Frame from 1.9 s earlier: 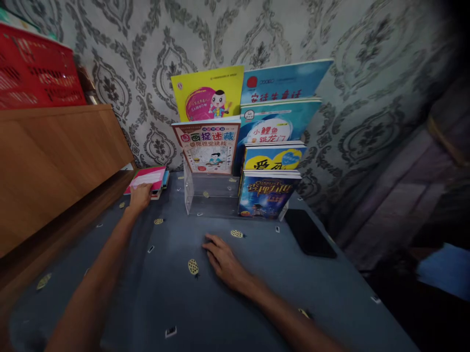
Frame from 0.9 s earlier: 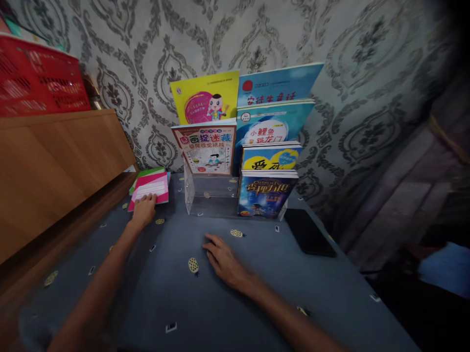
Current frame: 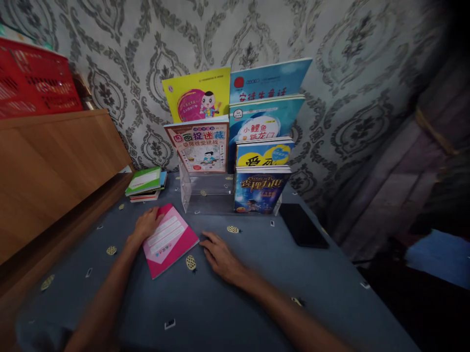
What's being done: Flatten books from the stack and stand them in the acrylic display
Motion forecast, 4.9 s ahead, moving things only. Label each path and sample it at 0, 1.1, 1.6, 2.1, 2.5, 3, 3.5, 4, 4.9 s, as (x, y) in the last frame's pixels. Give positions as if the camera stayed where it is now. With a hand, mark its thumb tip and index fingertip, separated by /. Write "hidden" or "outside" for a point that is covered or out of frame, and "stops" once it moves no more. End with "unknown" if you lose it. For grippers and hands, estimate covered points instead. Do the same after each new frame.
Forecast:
pink picture puzzle book: (167, 239) (190, 279) (231, 275) (241, 272) stops
left hand: (162, 213)/(160, 210) (188, 236)/(190, 224) (228, 233)/(231, 222) (234, 231)/(240, 226) (219, 231)/(225, 225) stops
right hand: (205, 250)/(196, 245) (220, 244)/(212, 238) (236, 238)/(227, 232) (244, 234)/(235, 228) (247, 235)/(239, 227) (247, 235)/(240, 227) (247, 236)/(241, 226) (252, 233)/(244, 223) (261, 230)/(247, 222)

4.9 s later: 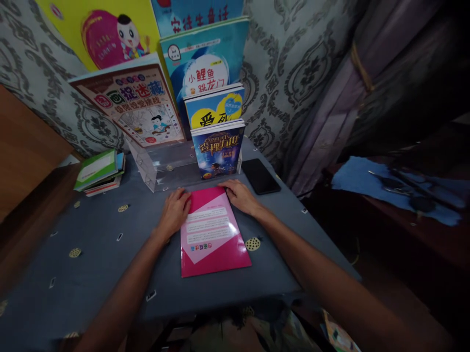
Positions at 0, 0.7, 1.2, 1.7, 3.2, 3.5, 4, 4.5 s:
pink picture puzzle book: (211, 231) (210, 232) (210, 232) (210, 232) (209, 226) (208, 220) (205, 212) (205, 214)
left hand: (189, 200)/(192, 195) (217, 207)/(222, 197) (224, 215)/(228, 206) (220, 217)/(224, 205) (245, 275)/(245, 233) (239, 264)/(244, 230) (235, 249)/(238, 222) (233, 247)/(241, 237)
right hand: (227, 190)/(214, 186) (228, 190)/(214, 186) (227, 191)/(214, 188) (221, 194)/(215, 190) stops

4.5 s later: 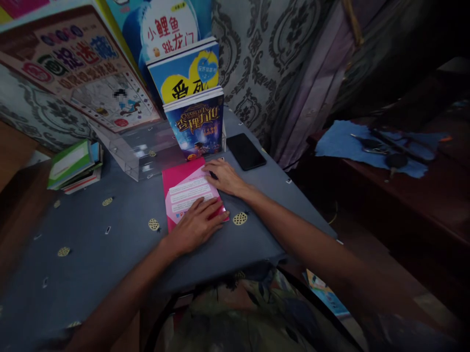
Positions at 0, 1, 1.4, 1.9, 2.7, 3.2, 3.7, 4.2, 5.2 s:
pink picture puzzle book: (192, 197) (193, 196) (193, 196) (192, 196) (191, 196) (191, 195) (193, 198) (198, 196) (180, 181)
left hand: (221, 225)/(229, 214) (164, 184)/(166, 176) (163, 195)/(169, 185) (163, 217)/(172, 204) (169, 250)/(182, 235) (186, 244)/(196, 228) (176, 203)/(171, 188) (169, 201)/(171, 186) (144, 181)/(147, 185)
right hand: (205, 176)/(201, 172) (190, 197)/(186, 185) (190, 198)/(184, 186) (190, 198)/(185, 185) (190, 198)/(185, 185) (190, 198)/(184, 186) (191, 199)/(188, 182) (189, 192)/(186, 181) (209, 166)/(206, 162)

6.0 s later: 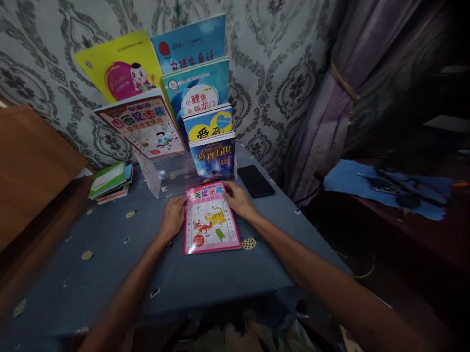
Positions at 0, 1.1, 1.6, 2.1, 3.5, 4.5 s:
left hand: (182, 206)/(190, 200) (189, 203)/(197, 196) (197, 200)/(207, 195) (212, 195)/(222, 187) (218, 220)/(232, 215) (198, 256)/(222, 246)
right hand: (223, 194)/(217, 183) (225, 191)/(217, 185) (226, 189)/(218, 185) (226, 188)/(219, 183) (225, 188)/(218, 186) (220, 199)/(213, 193)

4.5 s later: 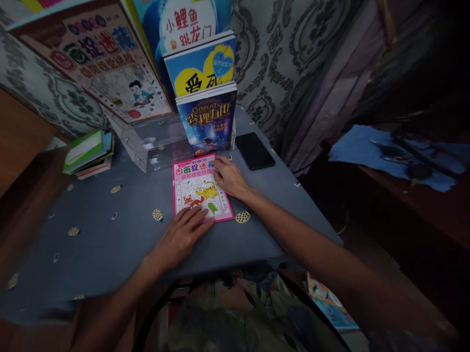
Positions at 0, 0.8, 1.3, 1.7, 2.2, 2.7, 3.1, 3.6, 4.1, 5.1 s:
pink picture puzzle book: (201, 190) (200, 192) (200, 192) (200, 193) (185, 204) (183, 205) (183, 204) (183, 205) (186, 205) (197, 192)
left hand: (190, 231)/(215, 221) (173, 201)/(180, 190) (179, 188)/(179, 177) (174, 181)/(170, 173) (174, 175)/(179, 169) (216, 190)/(210, 185) (214, 186)/(209, 188) (214, 187)/(210, 188) (179, 186)/(179, 183) (201, 204)/(204, 196)
right hand: (214, 171)/(207, 165) (187, 199)/(183, 185) (198, 189)/(195, 176) (202, 185)/(198, 173) (217, 166)/(212, 161) (223, 159)/(217, 159) (226, 156)/(219, 156) (222, 155)/(216, 160) (213, 172)/(209, 174) (211, 174)/(201, 170)

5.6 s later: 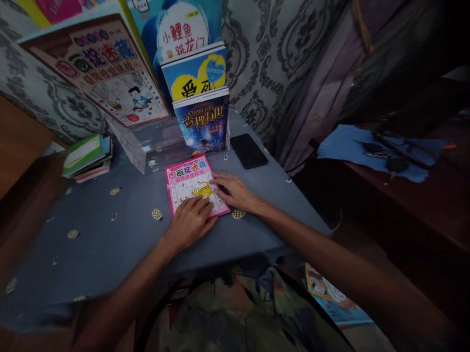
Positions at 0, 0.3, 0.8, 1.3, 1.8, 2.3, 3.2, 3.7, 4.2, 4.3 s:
pink picture puzzle book: (195, 189) (195, 190) (194, 190) (197, 193) (197, 194) (195, 193) (195, 193) (194, 193) (178, 183) (172, 174)
left hand: (213, 215)/(213, 206) (213, 214)/(214, 207) (213, 215)/(214, 207) (189, 190)/(187, 179) (184, 184)/(181, 172) (183, 184)/(180, 172) (174, 178)/(172, 169) (172, 176)/(171, 175) (136, 160)/(154, 164) (130, 157)/(152, 162)
right hand: (215, 190)/(206, 183) (214, 192)/(206, 184) (213, 210)/(208, 189) (199, 187)/(195, 178) (192, 173)/(198, 159) (196, 182)/(203, 167) (198, 200)/(204, 180) (205, 193)/(206, 175) (198, 176)/(195, 158) (195, 169)/(192, 150)

